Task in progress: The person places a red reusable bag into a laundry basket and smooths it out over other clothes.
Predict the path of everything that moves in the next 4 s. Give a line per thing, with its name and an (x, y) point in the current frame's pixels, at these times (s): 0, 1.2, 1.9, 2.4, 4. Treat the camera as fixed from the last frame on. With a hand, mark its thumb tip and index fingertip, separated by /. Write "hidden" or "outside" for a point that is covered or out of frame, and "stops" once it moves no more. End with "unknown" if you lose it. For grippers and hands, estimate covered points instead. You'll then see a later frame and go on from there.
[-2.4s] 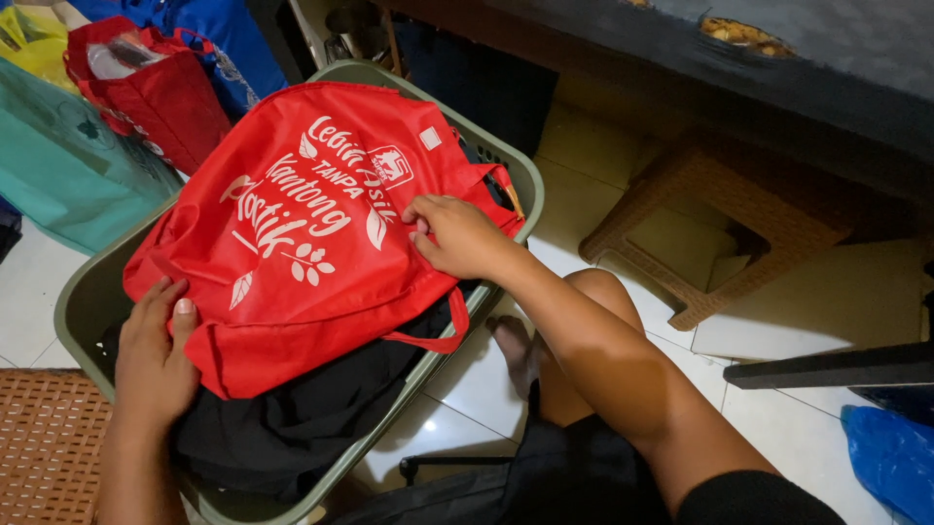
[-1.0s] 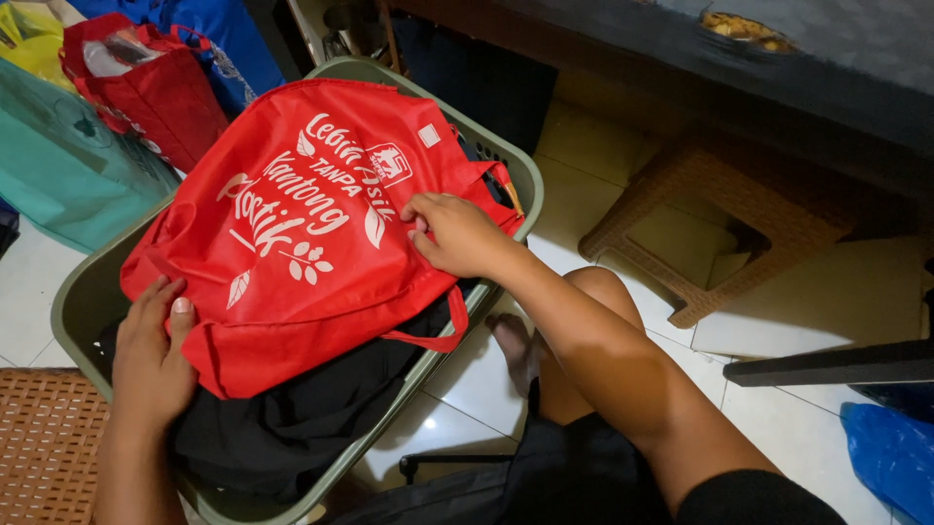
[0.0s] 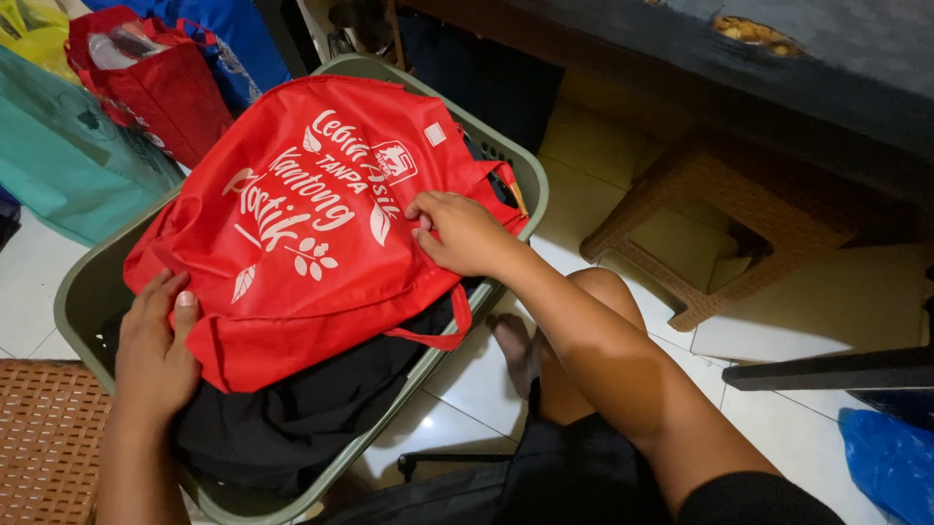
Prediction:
red reusable bag with white lettering: (312, 216) (351, 200) (348, 201) (328, 214) (300, 252)
left hand: (189, 301)/(183, 281) (217, 282)/(205, 264) (130, 283)/(130, 261) (270, 423)/(274, 406) (270, 380)/(189, 284)
right hand: (423, 233)/(416, 219) (453, 225)/(446, 206) (460, 223)/(456, 205) (418, 229)/(407, 216) (414, 247)/(397, 234)

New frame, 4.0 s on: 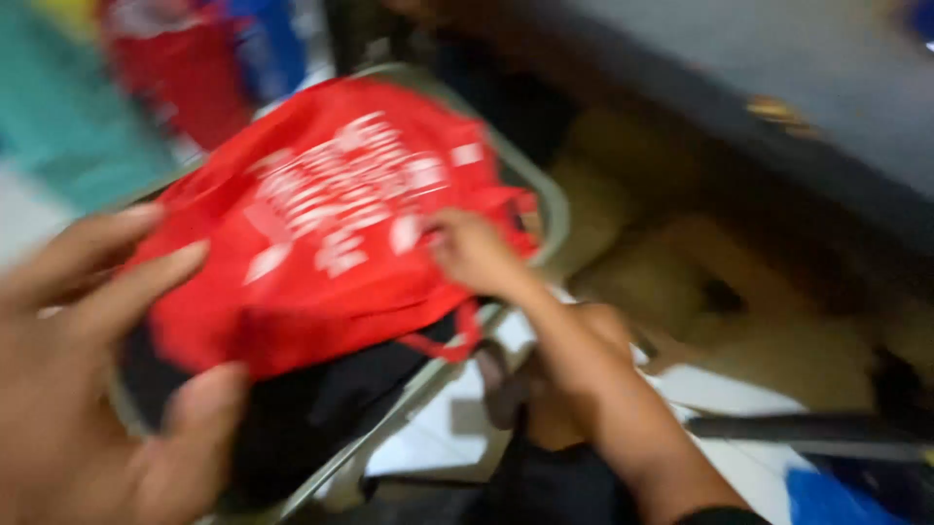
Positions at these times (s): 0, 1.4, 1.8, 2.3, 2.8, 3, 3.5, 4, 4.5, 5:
red reusable bag with white lettering: (333, 219) (355, 192) (354, 194) (355, 193) (356, 193) (357, 193) (358, 194) (357, 194) (357, 194) (356, 202)
left hand: (294, 339)/(250, 221) (385, 313)/(349, 217) (387, 311)/(352, 219) stops
right hand: (444, 246)/(431, 229) (455, 243)/(451, 226) stops

